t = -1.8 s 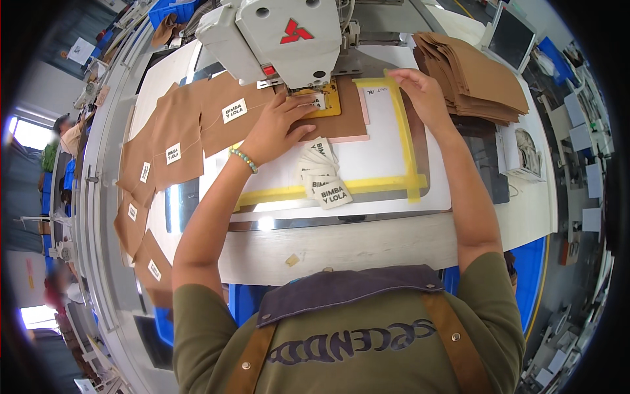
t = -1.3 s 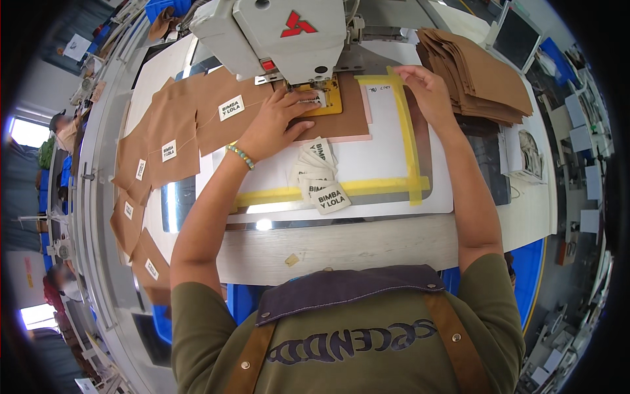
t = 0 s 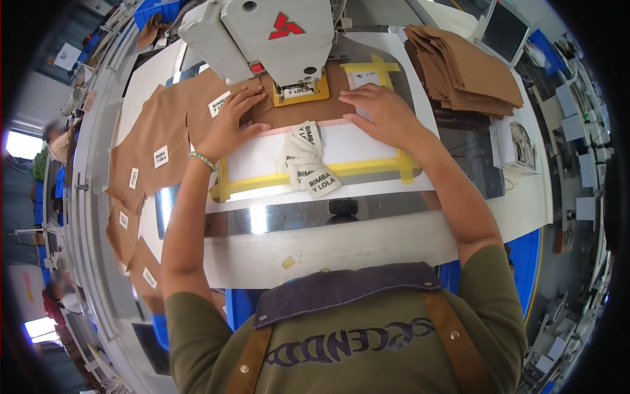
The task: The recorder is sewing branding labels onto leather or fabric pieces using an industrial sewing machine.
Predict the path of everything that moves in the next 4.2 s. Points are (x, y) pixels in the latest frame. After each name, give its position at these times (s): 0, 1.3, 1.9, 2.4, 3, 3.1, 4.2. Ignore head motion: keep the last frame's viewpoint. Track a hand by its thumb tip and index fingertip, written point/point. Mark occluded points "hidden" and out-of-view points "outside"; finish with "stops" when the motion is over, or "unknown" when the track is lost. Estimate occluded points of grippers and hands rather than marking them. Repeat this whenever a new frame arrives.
brown fabric panel: (298, 100) (218, 112) stops
brown fabric panel: hidden hidden (479, 68) (463, 62) (399, 100) (397, 100) (328, 110)
brown fabric panel: (217, 104) (159, 134) stops
pile of white brand labels: (305, 154) (305, 154) (339, 166) (338, 179) stops
left hand: (267, 128)/(263, 95) (175, 155)/(180, 136) (331, 186)/(336, 147) (325, 172)/(330, 136) (348, 136)/(361, 115) (345, 136)/(358, 117) (279, 140)/(289, 120)
right hand: (348, 118)/(345, 99) (359, 135)/(357, 123) (474, 88)/(474, 74) (477, 60)/(472, 51) (369, 144)/(361, 130) (369, 147)/(362, 130) (373, 130)/(368, 100)

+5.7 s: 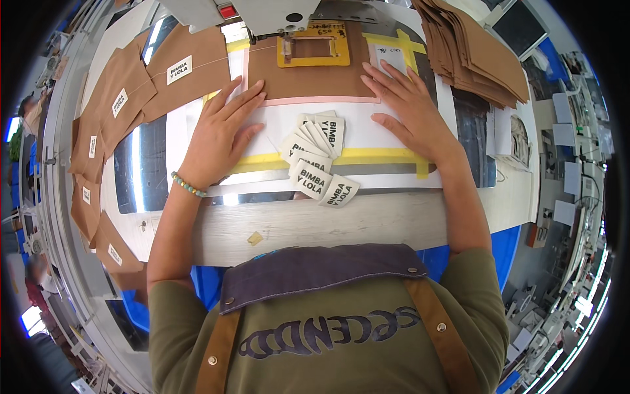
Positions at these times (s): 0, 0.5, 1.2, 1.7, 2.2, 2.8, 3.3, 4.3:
white BIMBA Y LOLA label: (340, 192) (340, 192) (340, 192) (340, 192) (339, 190) (322, 107) (315, 52) (308, 54)
left hand: (257, 127)/(262, 95) (258, 126)/(264, 94) (249, 114)/(248, 82) (250, 120)/(252, 97) (316, 196)/(340, 134) (313, 117)/(313, 108) (280, 87)/(288, 64) (285, 80)/(290, 61)
right hand: (371, 118)/(365, 78) (374, 120)/(366, 79) (377, 120)/(368, 85) (378, 118)/(372, 98) (347, 194)/(347, 179) (326, 103)/(329, 100) (318, 41)/(318, 39) (335, 67)/(314, 60)

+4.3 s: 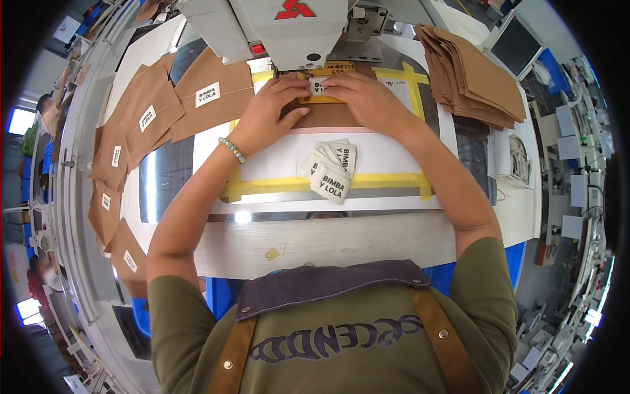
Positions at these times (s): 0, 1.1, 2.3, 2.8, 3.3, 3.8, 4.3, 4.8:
brown fabric panel: (325, 101) (323, 96) (306, 98) (303, 101) (303, 96) (301, 86) (292, 88) (321, 99)
white BIMBA Y LOLA label: (323, 87) (322, 78) (300, 86) (298, 88) (297, 82) (296, 75) (296, 75) (322, 86)
right hand: (347, 99)/(328, 92) (342, 87)/(319, 85) (410, 63)/(401, 57) (400, 66)/(393, 61) (398, 68)/(391, 64) (367, 90)/(363, 77) (348, 112)/(345, 95) (357, 135)/(363, 111)

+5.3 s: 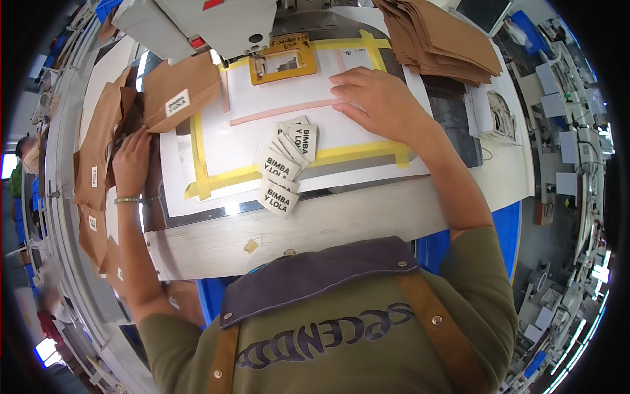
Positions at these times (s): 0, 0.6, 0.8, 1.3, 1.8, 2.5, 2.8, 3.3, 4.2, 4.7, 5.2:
brown fabric panel: (128, 110) (130, 157) stops
brown fabric panel: (180, 96) (203, 92) (203, 92) (203, 92) (181, 94) stops
brown fabric panel: hidden (457, 35) (457, 35) (457, 35) (447, 16) (343, 60) (303, 73) (285, 82) stops
pile of white brand labels: (287, 158) (287, 158) (288, 153) (305, 147) stops
white BIMBA Y LOLA label: (177, 102) (199, 91) (199, 91) (199, 91) (175, 94) stops
white BIMBA Y LOLA label: (278, 198) (278, 198) (281, 190) (311, 169) stops
left hand: (145, 142)/(147, 131) (259, 206)/(257, 147) (289, 212)/(290, 146) (271, 155)/(280, 134) (176, 111)/(162, 91) (301, 110)/(309, 100) (255, 113)/(259, 106) (247, 141)/(249, 106) (244, 145)/(242, 116) stops
right hand: (340, 107)/(341, 95) (444, 50)/(443, 39) (443, 50)/(443, 40) (445, 50)/(443, 40) (469, 17)/(468, 12) (341, 105)/(330, 98) (364, 91)/(353, 82) (346, 112)/(342, 78) (338, 121)/(331, 76) (354, 123)/(345, 81) (351, 127)/(341, 91)

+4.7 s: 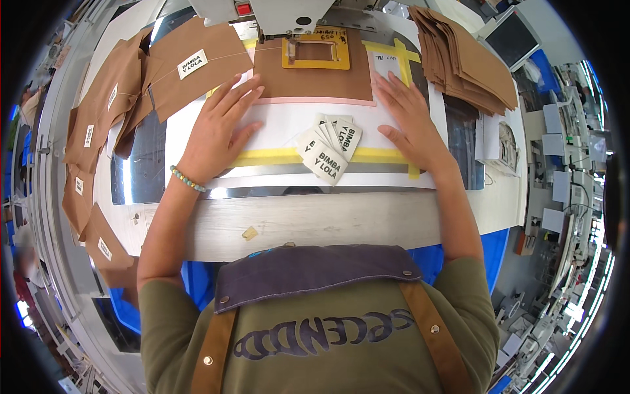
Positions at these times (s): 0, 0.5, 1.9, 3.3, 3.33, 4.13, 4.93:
white BIMBA Y LOLA label: (328, 164) (328, 164) (343, 142) (338, 134) (339, 135) (315, 52) (313, 56)
left hand: (257, 124)/(260, 90) (255, 128)/(262, 94) (312, 177)/(324, 105) (318, 137)/(319, 124) (318, 137)/(319, 125) (276, 92)/(281, 72) (291, 89)/(298, 61)
right hand: (374, 126)/(373, 83) (370, 129)/(366, 92) (351, 159)/(347, 129) (342, 147)/(340, 122) (342, 146)/(340, 122) (322, 41)/(322, 39) (347, 66)/(334, 62)

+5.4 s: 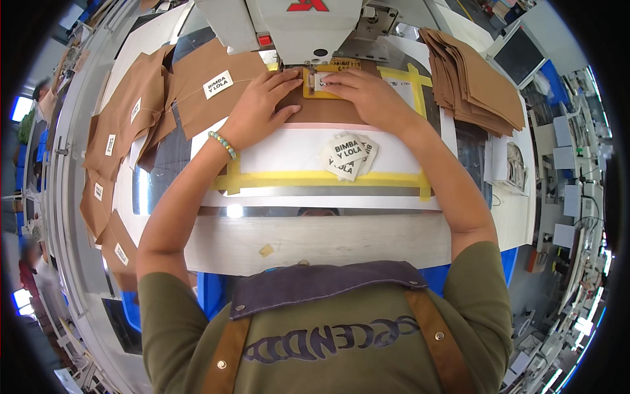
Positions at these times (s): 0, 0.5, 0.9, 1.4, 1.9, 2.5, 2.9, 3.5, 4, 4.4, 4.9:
brown fabric panel: (325, 100) (324, 100) (323, 91) (327, 87) (328, 86) (306, 96) (307, 96) (306, 83) (292, 81) (305, 85) (286, 106)
white BIMBA Y LOLA label: (326, 82) (325, 84) (326, 74) (330, 71) (323, 73) (302, 82) (303, 83) (300, 70) (285, 73) (305, 80) (284, 108)
left hand: (294, 107)/(300, 80) (291, 111)/(298, 85) (278, 110)/(286, 84) (271, 112)/(282, 86) (297, 109)/(306, 81) (294, 106)/(305, 91) (297, 107)/(308, 92) (291, 93)/(299, 75) (240, 109)/(248, 78) (260, 98)/(267, 86) (246, 133)/(246, 132)
right hand: (347, 96)/(326, 88) (352, 96)/(326, 90) (349, 86)/(325, 81) (376, 81)/(359, 67) (417, 65)/(411, 54) (411, 67)/(405, 58) (411, 68)/(405, 59) (405, 72)/(398, 64) (334, 113)/(330, 95) (340, 123)/(351, 109) (353, 132)/(352, 130)

